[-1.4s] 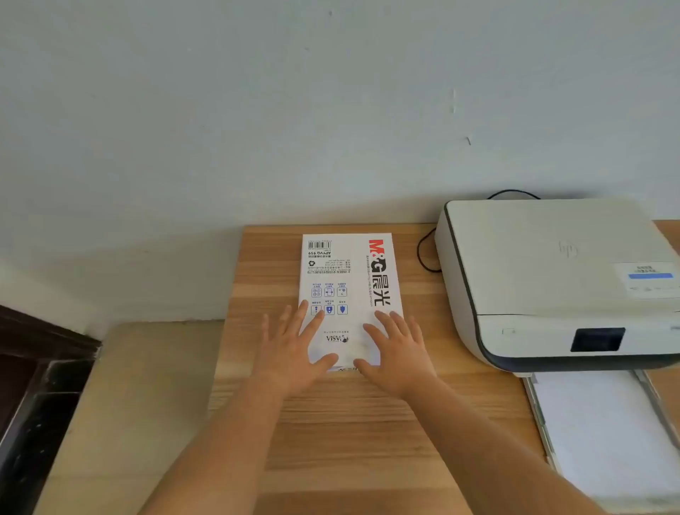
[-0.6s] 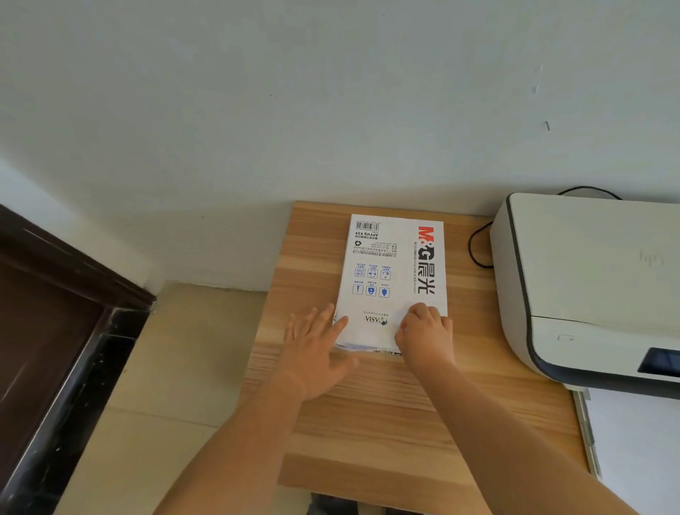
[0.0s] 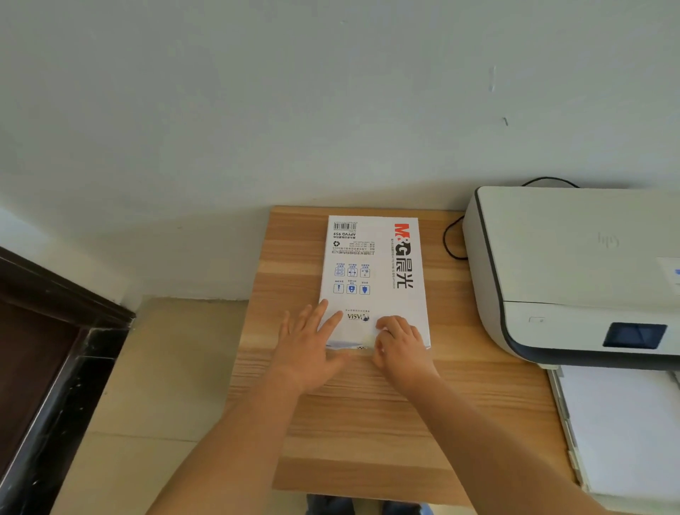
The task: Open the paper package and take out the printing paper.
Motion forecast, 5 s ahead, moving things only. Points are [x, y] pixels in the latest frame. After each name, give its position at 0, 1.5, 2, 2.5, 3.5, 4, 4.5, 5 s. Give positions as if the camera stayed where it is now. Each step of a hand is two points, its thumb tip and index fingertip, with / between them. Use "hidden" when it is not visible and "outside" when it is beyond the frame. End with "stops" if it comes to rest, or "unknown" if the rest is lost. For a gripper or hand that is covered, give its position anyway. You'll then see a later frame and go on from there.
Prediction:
stack of white printing paper: hidden hidden hidden hidden hidden [359, 338] [370, 337] [374, 338]
left hand: [351, 349]/[339, 308] [359, 344]/[349, 305] [367, 345]/[357, 306] [358, 358]/[357, 310] [379, 295]/[366, 300] [349, 310]/[339, 274] [354, 365]/[353, 338] [360, 335]/[357, 324]
right hand: [379, 357]/[384, 354] [397, 356]/[423, 324] [420, 367]/[442, 338] [425, 365]/[438, 338] [377, 348]/[390, 298] [390, 314]/[393, 303] [389, 316]/[396, 292] [390, 315]/[397, 292]

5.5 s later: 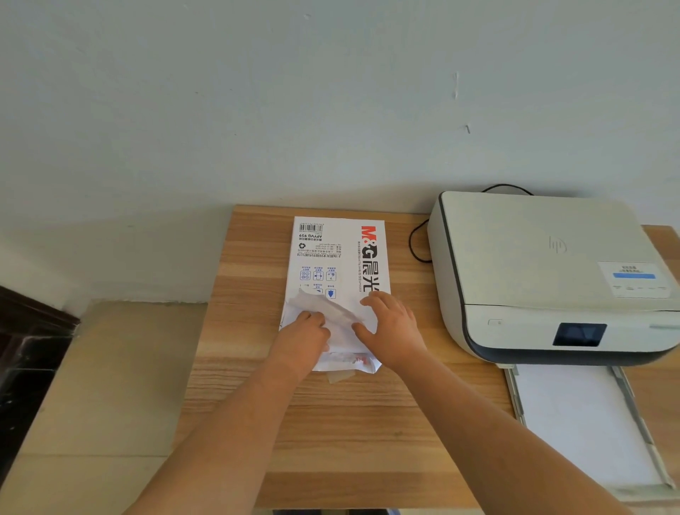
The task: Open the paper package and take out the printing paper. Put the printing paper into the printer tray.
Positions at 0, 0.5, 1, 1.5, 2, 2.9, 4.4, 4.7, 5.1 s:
stack of white printing paper: [340, 344] [339, 347] [340, 367] [348, 390] [340, 386] [335, 401] [337, 425] [333, 456] outside
left hand: [323, 336]/[321, 330] [311, 346]/[323, 331] [304, 404]/[319, 382] [308, 420]/[311, 416] [297, 366]/[285, 346] [286, 395]/[286, 378] [277, 431]/[278, 409] [270, 480]/[272, 437] outside/[248, 504]
right hand: [356, 321]/[362, 298] [354, 334]/[361, 303] [355, 359]/[367, 320] [388, 364]/[406, 350] [388, 387]/[389, 374] [379, 395]/[384, 381] [395, 428]/[395, 415] [401, 476]/[399, 432] outside/[383, 476]

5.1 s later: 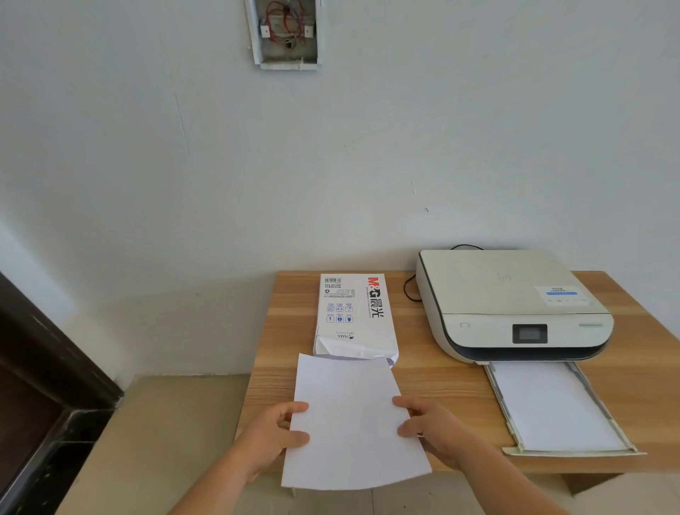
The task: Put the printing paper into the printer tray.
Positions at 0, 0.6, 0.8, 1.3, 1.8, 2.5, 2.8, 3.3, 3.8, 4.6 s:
stack of white printing paper: [352, 418] [339, 365] [342, 331] [349, 328] [364, 329] [453, 325] [509, 334] [537, 317] [566, 310] [609, 335]
left hand: [307, 441]/[307, 408] [291, 392]/[289, 354] [293, 361]/[289, 321] [305, 354]/[299, 314] [317, 353]/[313, 311] [415, 349]/[402, 306] [474, 357]/[456, 314] [500, 336]/[486, 298] [532, 326]/[515, 290] [587, 354]/[557, 321]
right hand: [401, 437]/[392, 406] [392, 389]/[385, 348] [395, 355]/[392, 314] [398, 354]/[399, 310] [411, 360]/[419, 316] [504, 354]/[501, 307] [562, 359]/[556, 313] [588, 344]/[581, 308] [607, 325]/[610, 298] [650, 338]/[636, 315]

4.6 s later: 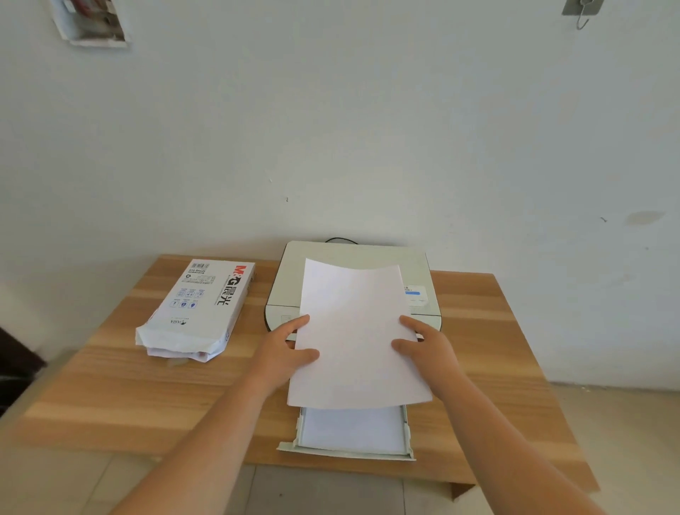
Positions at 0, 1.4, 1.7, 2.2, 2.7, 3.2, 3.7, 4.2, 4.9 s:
stack of white printing paper: [356, 334] [358, 432] [356, 436] [355, 432] [354, 423] [355, 410] [355, 405] [354, 401] [354, 399]
left hand: [318, 352]/[310, 316] [321, 450]/[313, 413] [317, 456]/[310, 422] [314, 457]/[307, 428] [313, 445]/[307, 417] [319, 418]/[311, 396] [308, 411]/[311, 390] [309, 400]/[310, 380] [307, 397]/[313, 382]
right hand: [394, 341]/[400, 317] [398, 440]/[405, 417] [394, 447]/[401, 426] [397, 449]/[399, 430] [400, 439]/[396, 421] [393, 409]/[394, 396] [391, 397]/[394, 386] [393, 391]/[394, 380] [392, 390]/[393, 380]

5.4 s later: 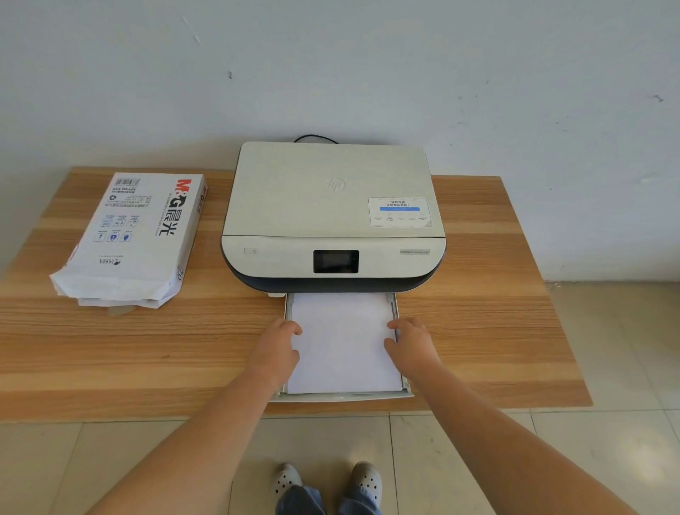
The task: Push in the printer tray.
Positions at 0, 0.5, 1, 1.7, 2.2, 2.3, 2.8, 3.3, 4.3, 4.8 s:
left hand: [292, 348]/[301, 328] [302, 384]/[324, 340] [307, 385]/[327, 345] [306, 384]/[327, 344] [306, 384]/[328, 341] [307, 384]/[329, 341] [313, 378]/[332, 336] [316, 364]/[327, 328] [287, 323]/[282, 332] [287, 324]/[286, 335]
right hand: [391, 337]/[389, 322] [381, 384]/[363, 348] [380, 384]/[363, 350] [373, 388]/[356, 340] [370, 386]/[354, 336] [370, 387]/[354, 337] [363, 379]/[351, 331] [364, 369]/[355, 328] [403, 322]/[402, 331] [401, 327]/[397, 332]

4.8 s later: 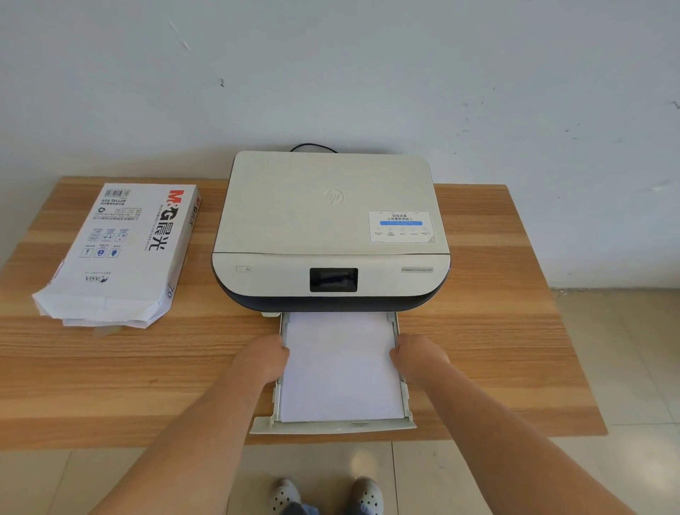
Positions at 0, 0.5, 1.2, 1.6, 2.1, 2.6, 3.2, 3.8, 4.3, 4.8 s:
stack of white printing paper: [340, 364] [340, 364] [340, 364] [340, 364] [340, 364] [340, 364] [340, 364] [339, 364] [338, 359] [337, 347]
printer paper tray: [340, 372] [340, 372] [340, 372] [340, 372] [340, 372] [340, 372] [338, 374] [339, 371] [338, 365] [337, 354]
left hand: [282, 346]/[281, 358] [282, 344]/[283, 354] [283, 344]/[284, 350] [283, 345]/[284, 349] [284, 345]/[282, 342] [300, 353]/[290, 340] [313, 439]/[303, 386] [309, 427]/[297, 373] [308, 417]/[293, 360] [307, 389]/[293, 329]
right hand: [403, 349]/[398, 354] [400, 348]/[397, 353] [400, 348]/[397, 353] [403, 351]/[398, 355] [403, 352]/[400, 352] [384, 354]/[389, 347] [358, 445]/[362, 382] [368, 426]/[371, 370] [366, 418]/[370, 359] [363, 390]/[370, 332]

